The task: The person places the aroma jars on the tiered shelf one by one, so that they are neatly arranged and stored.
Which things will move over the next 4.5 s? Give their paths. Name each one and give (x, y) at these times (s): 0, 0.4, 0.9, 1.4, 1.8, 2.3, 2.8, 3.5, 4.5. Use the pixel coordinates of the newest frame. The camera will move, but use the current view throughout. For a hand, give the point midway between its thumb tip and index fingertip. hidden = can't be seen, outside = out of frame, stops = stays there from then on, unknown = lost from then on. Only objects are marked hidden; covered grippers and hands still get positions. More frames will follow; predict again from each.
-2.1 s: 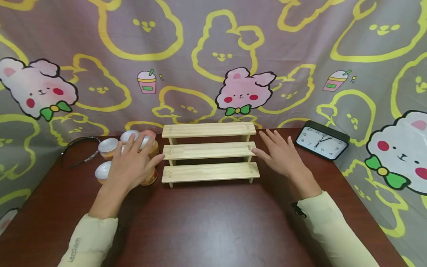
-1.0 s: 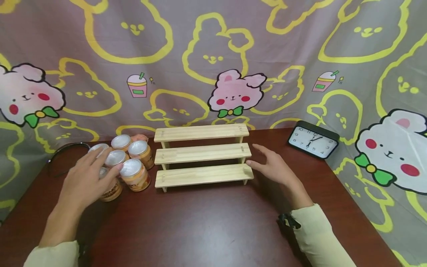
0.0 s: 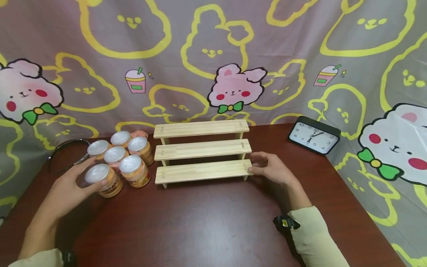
orange aroma jar with silver lid: (104, 181) (105, 181) (106, 181) (105, 177) (103, 173) (102, 162) (118, 154) (145, 148) (179, 134)
left hand: (100, 168) (101, 173) (100, 174) (99, 168) (96, 163) (95, 151) (111, 143) (141, 137) (180, 125)

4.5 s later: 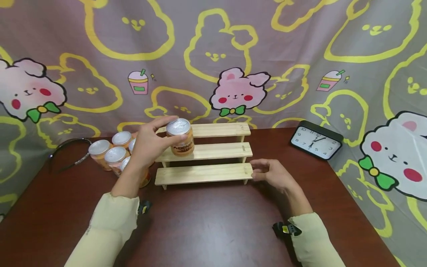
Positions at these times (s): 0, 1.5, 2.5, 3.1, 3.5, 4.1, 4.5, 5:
orange aroma jar with silver lid: (180, 137) (219, 123) (228, 118) stops
left hand: (181, 127) (222, 113) (231, 107) (231, 105) (226, 105) (206, 112) (196, 123) (183, 132)

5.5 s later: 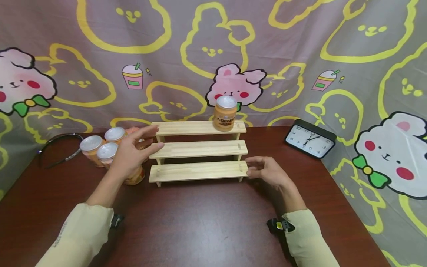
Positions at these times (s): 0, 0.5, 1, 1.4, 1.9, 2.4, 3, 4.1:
orange aroma jar with silver lid: (133, 175) (133, 175) (133, 175) (132, 171) (133, 174) (133, 170) (135, 159) (146, 133)
left hand: (159, 135) (135, 141) (126, 153) (131, 161) (133, 165) (132, 161) (131, 147) (142, 121)

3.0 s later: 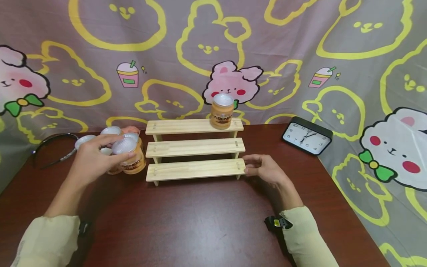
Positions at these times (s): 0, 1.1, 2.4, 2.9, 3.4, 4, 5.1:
orange aroma jar with silver lid: (129, 156) (140, 131) (160, 118) (165, 114) stops
left hand: (127, 146) (138, 119) (161, 104) (166, 103) (169, 100) (165, 102) (134, 123)

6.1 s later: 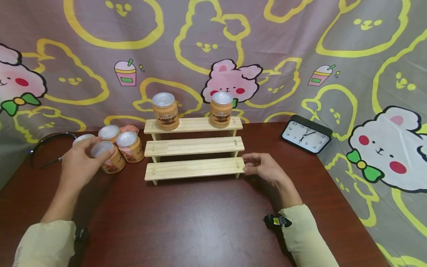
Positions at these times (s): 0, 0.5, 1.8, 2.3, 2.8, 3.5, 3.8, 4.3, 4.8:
orange aroma jar with pink label: (109, 158) (110, 159) (109, 157) (116, 156) (130, 151) (151, 145) (161, 144) (173, 139) (183, 140)
left hand: (105, 144) (108, 147) (103, 147) (107, 143) (118, 138) (140, 130) (151, 129) (166, 127) (181, 128)

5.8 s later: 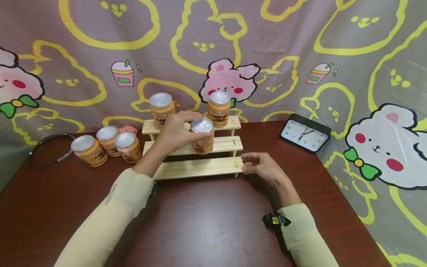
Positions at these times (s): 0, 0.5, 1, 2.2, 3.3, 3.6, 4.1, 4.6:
orange aroma jar with pink label: (202, 136) (212, 135) (219, 134) stops
left hand: (207, 127) (217, 126) (225, 128) (226, 128) (199, 129) (190, 130) (170, 130) (148, 131)

